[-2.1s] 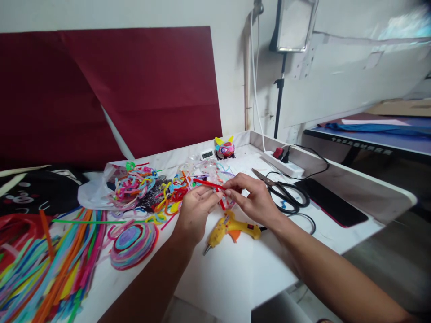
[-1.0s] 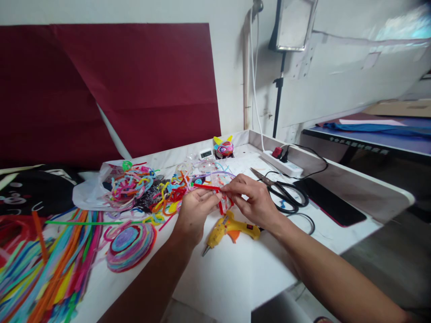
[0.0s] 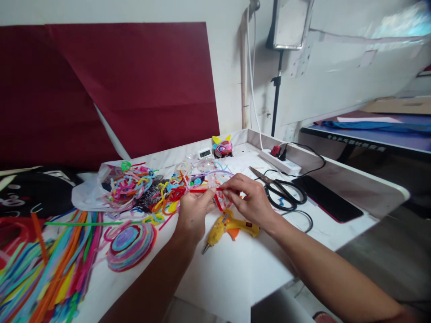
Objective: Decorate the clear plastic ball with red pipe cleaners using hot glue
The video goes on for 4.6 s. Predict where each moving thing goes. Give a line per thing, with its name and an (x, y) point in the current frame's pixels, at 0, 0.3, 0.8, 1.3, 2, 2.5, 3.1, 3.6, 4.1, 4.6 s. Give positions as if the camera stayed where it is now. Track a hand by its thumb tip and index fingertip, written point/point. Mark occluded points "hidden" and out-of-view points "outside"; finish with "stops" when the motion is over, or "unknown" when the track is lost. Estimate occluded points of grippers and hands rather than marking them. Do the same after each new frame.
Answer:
clear plastic ball: (218, 197) (212, 189) (213, 185) (213, 183) (215, 186) (216, 187) (217, 188) (216, 187) (216, 187) (212, 181)
red pipe cleaner: (214, 191) (211, 185) (213, 181) (213, 180) (215, 182) (216, 183) (216, 184) (215, 184) (215, 183) (212, 181)
left hand: (220, 187)/(218, 187) (210, 183)/(208, 184) (201, 183)/(199, 181) (197, 183)/(197, 180) (200, 184)/(201, 180) (202, 185)/(203, 181) (204, 185)/(203, 184) (205, 185)/(203, 183) (204, 186)/(201, 185) (202, 184)/(199, 183)
right hand: (228, 191)/(220, 191) (227, 189)/(223, 186) (229, 188)/(226, 188) (232, 186)/(227, 184) (230, 188)/(230, 192) (230, 189)/(232, 194) (228, 189)/(232, 193) (227, 189)/(231, 195) (224, 187)/(229, 191) (220, 184)/(230, 185)

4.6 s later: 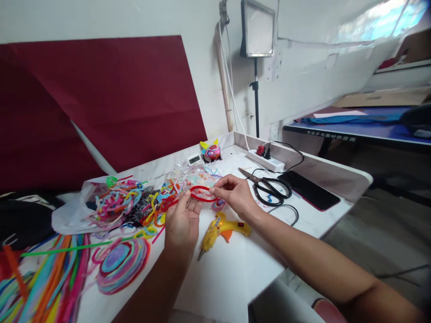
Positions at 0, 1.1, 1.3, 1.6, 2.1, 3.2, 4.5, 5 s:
clear plastic ball: (201, 188) (190, 178) (193, 179) (196, 178) stops
red pipe cleaner: (201, 188) (190, 182) (193, 183) (196, 181) stops
left hand: (191, 192)/(188, 191) (175, 189)/(176, 177) (178, 191)/(180, 177) (180, 191)/(183, 177) (185, 188)/(186, 185) (185, 188)/(183, 185) (186, 187)/(183, 184) (188, 187)/(183, 189)
right hand: (208, 190)/(218, 189) (197, 181)/(199, 184) (201, 180)/(203, 183) (206, 179)/(207, 181) stops

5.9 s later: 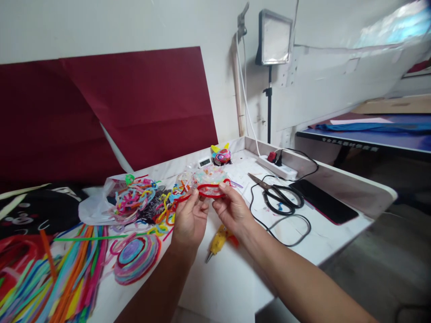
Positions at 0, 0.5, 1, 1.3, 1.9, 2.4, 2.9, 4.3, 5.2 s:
clear plastic ball: (210, 181) (207, 181) (198, 179) (201, 191) (209, 195) (210, 198) (215, 199) (220, 200) (209, 187)
red pipe cleaner: (209, 186) (207, 183) (199, 178) (197, 193) (205, 196) (207, 199) (217, 193) (218, 188) (203, 175)
left hand: (199, 189)/(196, 190) (197, 187)/(193, 187) (185, 184)/(180, 186) (203, 191)/(201, 190) (211, 194)/(210, 196) (215, 202)/(210, 198) (215, 198)/(210, 197) (208, 197)/(208, 194) (190, 180)/(197, 179)
right hand: (219, 185)/(221, 186) (217, 186)/(214, 185) (248, 168)/(255, 165) (210, 199)/(204, 194) (213, 200)/(210, 196) (216, 199)/(212, 195) (218, 199)/(214, 195) (222, 189)/(218, 186) (213, 209)/(216, 178)

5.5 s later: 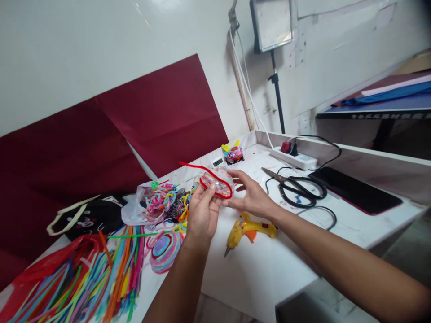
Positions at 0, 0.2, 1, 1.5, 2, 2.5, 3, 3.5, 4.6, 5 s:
clear plastic ball: (218, 182) (219, 180) (222, 183) (221, 185) (220, 188) (219, 190) (217, 192) (217, 190) (202, 206) (204, 210)
red pipe cleaner: (211, 173) (211, 172) (216, 173) (215, 175) (213, 179) (212, 181) (212, 183) (209, 182) (192, 196) (194, 199)
yellow hot glue gun: (244, 227) (244, 227) (244, 227) (244, 227) (244, 227) (244, 227) (244, 227) (244, 227) (247, 223) (241, 190)
left hand: (219, 184)/(214, 179) (221, 183)/(216, 176) (229, 188)/(223, 180) (228, 188)/(223, 183) (227, 189)/(220, 187) (226, 190)/(219, 189) (225, 190)/(219, 190) (221, 190)/(216, 188) (205, 208)/(200, 203) (205, 211)/(202, 206)
right hand: (222, 204)/(226, 173) (229, 188)/(229, 176) (232, 185)/(235, 188) (232, 187)/(234, 190) (230, 191)/(232, 194) (229, 194)/(230, 197) (227, 195)/(229, 199) (233, 190)/(231, 190) (266, 220)/(258, 217) (258, 193)/(251, 190)

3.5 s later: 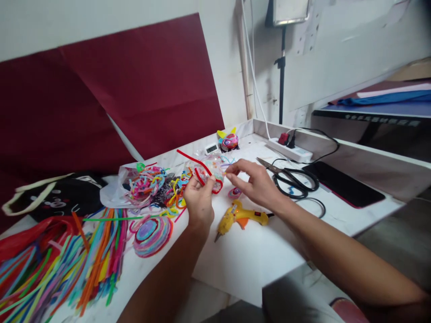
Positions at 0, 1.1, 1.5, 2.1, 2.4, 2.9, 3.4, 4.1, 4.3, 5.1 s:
clear plastic ball: (211, 176) (194, 191) (195, 196) (199, 197) (196, 198) (196, 198) (200, 199) (206, 200) stops
red pipe cleaner: (204, 166) (184, 180) (185, 183) (188, 184) (187, 184) (188, 184) (196, 184) (204, 185) (205, 183) (208, 182)
yellow hot glue gun: (236, 214) (239, 211) (237, 177) (226, 98) (215, 77) (243, 106) (224, 157) (219, 168) (221, 167) (224, 169)
left hand: (217, 175)/(210, 173) (198, 193)/(192, 188) (197, 197)/(194, 191) (201, 200)/(198, 194) (200, 201)/(196, 195) (199, 201)/(196, 195) (207, 205)/(202, 198) (211, 208)/(209, 198) (211, 208)/(201, 189) (210, 210)/(210, 198)
right hand: (230, 176)/(228, 176) (261, 209)/(252, 205) (258, 180)/(250, 177) (244, 131)/(236, 129) (240, 120)/(232, 116) (246, 138)/(250, 134) (208, 182)/(218, 175) (205, 192)/(214, 186) (207, 190)/(214, 185) (209, 189)/(216, 184)

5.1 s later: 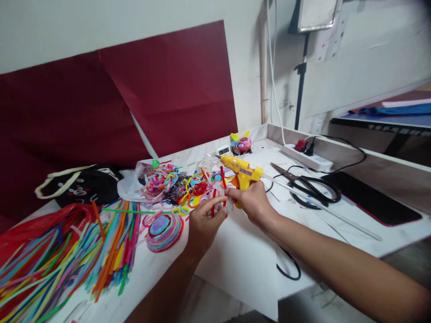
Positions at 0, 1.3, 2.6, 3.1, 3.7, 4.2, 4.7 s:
red pipe cleaner: (224, 182) (213, 181) (217, 183) stops
yellow hot glue gun: (241, 170) (257, 195) stops
left hand: (225, 210)/(225, 199) (219, 202)/(215, 194) (222, 205)/(218, 197) stops
right hand: (226, 189)/(233, 185) (251, 210)/(250, 203) (254, 214)/(253, 212) (254, 210)/(254, 209) (255, 213)/(254, 210) (255, 209)/(256, 206) (254, 210)/(257, 206)

